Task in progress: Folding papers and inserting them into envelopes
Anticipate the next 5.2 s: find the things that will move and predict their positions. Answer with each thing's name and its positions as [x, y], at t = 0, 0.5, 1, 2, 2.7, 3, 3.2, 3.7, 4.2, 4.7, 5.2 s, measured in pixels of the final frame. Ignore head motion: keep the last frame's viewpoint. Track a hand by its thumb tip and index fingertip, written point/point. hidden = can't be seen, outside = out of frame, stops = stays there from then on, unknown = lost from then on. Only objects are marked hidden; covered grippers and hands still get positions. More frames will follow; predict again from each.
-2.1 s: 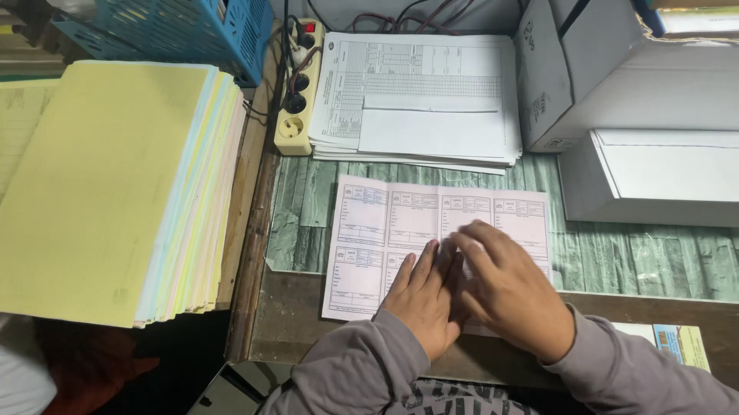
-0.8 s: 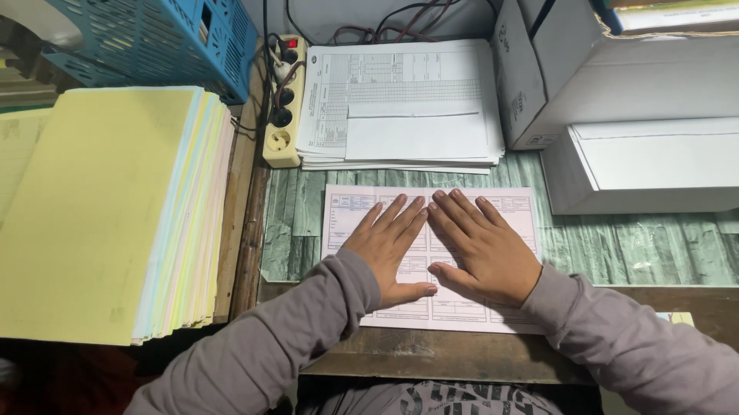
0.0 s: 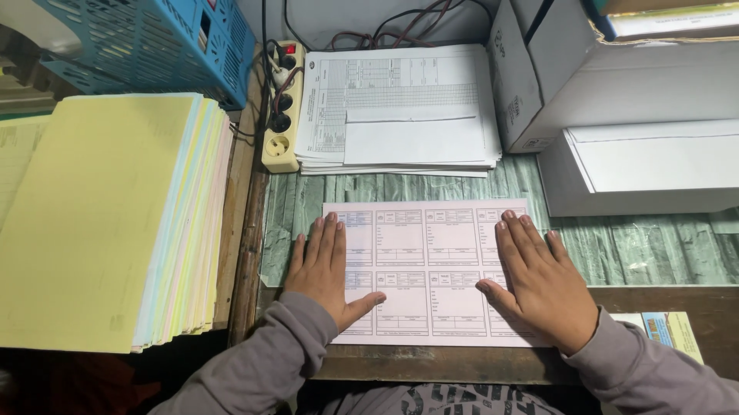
pink printed form: [426, 271] [427, 271] [428, 271] [430, 266] [428, 266] [431, 264] [427, 267] [425, 287] [450, 285] [441, 298] [465, 349]
left hand: [382, 295]/[340, 224] [444, 316]/[428, 239] [392, 312]/[360, 239] [437, 317]/[408, 250] [373, 296]/[321, 241] [382, 300]/[326, 244] [388, 303]/[332, 242] [434, 340]/[406, 279] [408, 298]/[383, 239] [426, 316]/[429, 295] [430, 391]/[465, 300]
right hand: [479, 287]/[499, 222] [433, 301]/[436, 235] [474, 304]/[496, 233] [421, 322]/[433, 253] [521, 294]/[535, 244] [505, 307]/[523, 249] [493, 312]/[508, 250] [466, 331]/[467, 271] [509, 299]/[520, 246] [486, 293]/[507, 228] [509, 356]/[486, 332]

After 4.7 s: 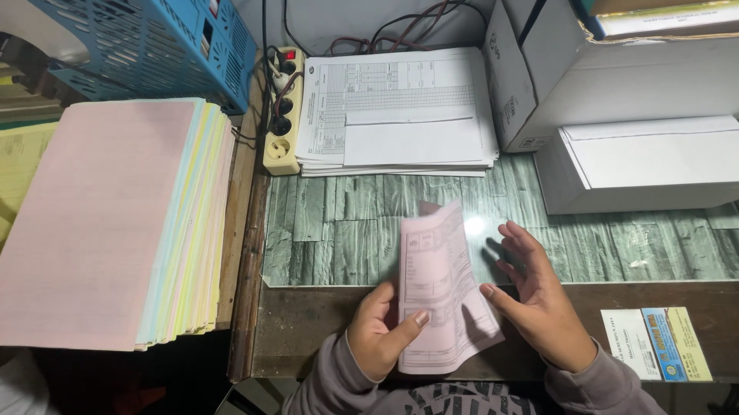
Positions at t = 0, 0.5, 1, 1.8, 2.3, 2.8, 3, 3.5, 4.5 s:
pink printed form: [441, 294] [465, 342] [470, 320] [431, 293] [418, 293] [354, 261] [311, 249] [288, 242] [283, 232]
left hand: [426, 311]/[429, 291] [431, 382]/[464, 293] [431, 316]/[444, 293] [389, 274]/[436, 251] [416, 289]/[421, 277] [358, 259]/[302, 203] [304, 243]/[265, 199] [318, 254]/[314, 218] [402, 245]/[387, 248]
right hand: [486, 288]/[505, 224] [510, 350]/[486, 327] [507, 313]/[491, 275] [464, 332]/[442, 291] [453, 317]/[456, 261] [426, 339]/[424, 273] [427, 340]/[421, 275] [433, 343]/[415, 293] [629, 208]/[632, 147]

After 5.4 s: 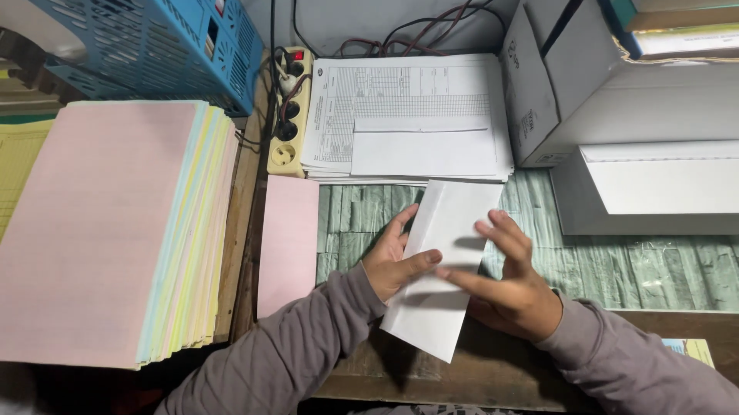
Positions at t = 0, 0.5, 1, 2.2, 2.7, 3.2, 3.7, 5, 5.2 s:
white envelope: [442, 267] [453, 240] [459, 235] [438, 249] [455, 243] [482, 238] [479, 242] [461, 252] [459, 253]
folded yellow form: hidden hidden hidden hidden [402, 236] [305, 225] [305, 217] [288, 248] [295, 250]
left hand: [435, 255]/[416, 206] [411, 244]/[408, 210] [407, 232]/[423, 217] [432, 241]/[423, 240] [396, 214]/[404, 218] [299, 225]/[291, 211] [289, 213]/[275, 200] [309, 258]/[267, 210] [323, 257]/[279, 211]
right hand: [445, 294]/[444, 272] [467, 252]/[462, 213] [462, 256]/[458, 234] [474, 244]/[468, 257] [492, 231]/[492, 250] [516, 216]/[517, 228] [515, 218]/[516, 231] [503, 227]/[501, 241] [501, 228]/[499, 242]

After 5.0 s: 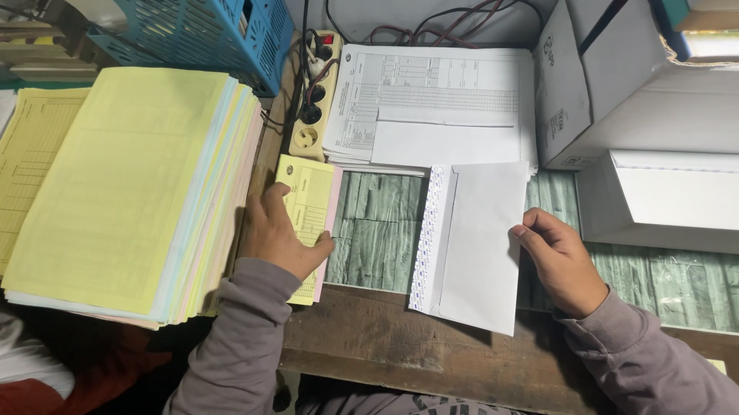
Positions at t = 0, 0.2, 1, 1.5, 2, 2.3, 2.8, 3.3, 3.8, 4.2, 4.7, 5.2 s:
white envelope: [476, 247] [474, 247] [464, 238] [465, 242] [469, 239] [469, 240] [469, 239] [467, 238] [429, 294] [449, 183] [437, 129] [435, 133]
folded yellow form: [304, 228] [310, 231] [318, 216] [330, 226] [315, 227] [310, 226] [296, 190] stops
left hand: [323, 240]/[286, 189] [337, 240]/[297, 192] [403, 278]/[362, 194] [428, 265]/[413, 235] [364, 282]/[341, 276] [326, 276]/[324, 250] [340, 258]/[346, 219] [426, 214]/[429, 227] [422, 267]/[432, 253] [298, 157]/[371, 137] [374, 183]/[372, 149] [368, 192]/[365, 165]
right hand: [520, 226]/[517, 240] [518, 227]/[515, 241] [499, 243]/[488, 221] [500, 244]/[496, 217] [505, 234]/[497, 209] [507, 234]/[499, 210] [507, 235]/[498, 210] [504, 250]/[503, 219] [498, 257]/[478, 244] [524, 163]/[517, 154] [504, 171]/[468, 136] [481, 177]/[470, 156]

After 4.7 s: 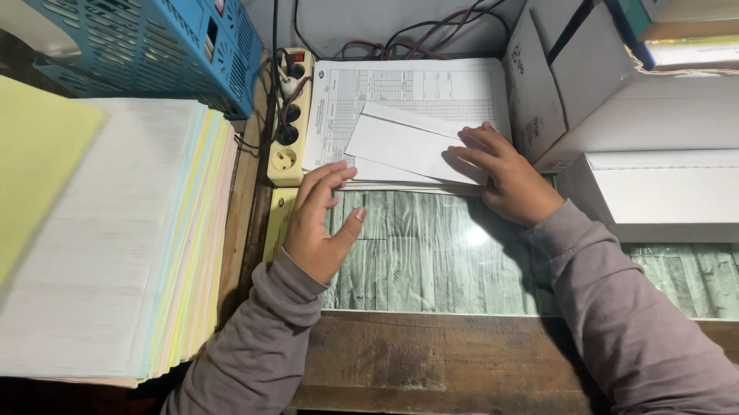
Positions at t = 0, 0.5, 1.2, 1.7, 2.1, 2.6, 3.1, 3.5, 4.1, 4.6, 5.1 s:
pink printed form: hidden hidden hidden hidden hidden hidden hidden hidden [345, 250] [406, 205] [422, 175]
white envelope: [418, 145] [416, 149] [420, 154] [419, 153] [420, 156] [423, 159] [430, 270] [421, 303] stops
folded yellow form: [278, 222] [278, 222] [278, 222] [278, 222] [278, 222] [278, 222] [305, 257] [312, 239] [334, 221] [383, 219] [448, 132]
left hand: [361, 210]/[356, 173] [355, 216]/[349, 189] [360, 220]/[355, 195] [360, 225]/[354, 200] [373, 222]/[363, 186] [376, 211]/[376, 179] [319, 207]/[286, 209] [336, 246]/[286, 212] [332, 264]/[323, 172] [377, 258]/[366, 153] [442, 167]/[514, 123]
right hand: [487, 182]/[450, 150] [465, 191]/[453, 170] [468, 182]/[459, 165] [472, 184]/[461, 170] [473, 180]/[460, 170] [467, 184]/[466, 159] [482, 249]/[472, 245] [475, 305]/[468, 294] [481, 304]/[463, 288] [483, 307]/[462, 289] [484, 306]/[473, 286]

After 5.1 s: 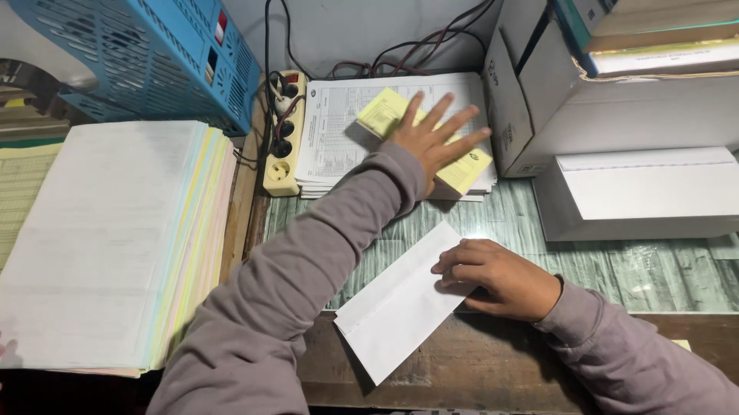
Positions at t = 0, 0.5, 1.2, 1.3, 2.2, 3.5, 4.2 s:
pink printed form: [397, 180] [411, 159] stops
white envelope: [406, 301] [404, 298] [413, 290] [416, 295] [406, 299] [406, 276] [282, 264]
left hand: [421, 173]/[484, 130] [420, 206]/[418, 174] [402, 313]/[377, 258] [423, 332]/[378, 257] [426, 333]/[381, 254] [430, 311]/[386, 213] [312, 255]/[253, 222]
right hand: [461, 302]/[450, 283] [452, 323]/[439, 285] [457, 243]/[453, 224] [454, 254]/[450, 221] [457, 262]/[446, 232] [462, 250]/[461, 222] [450, 266]/[441, 238]

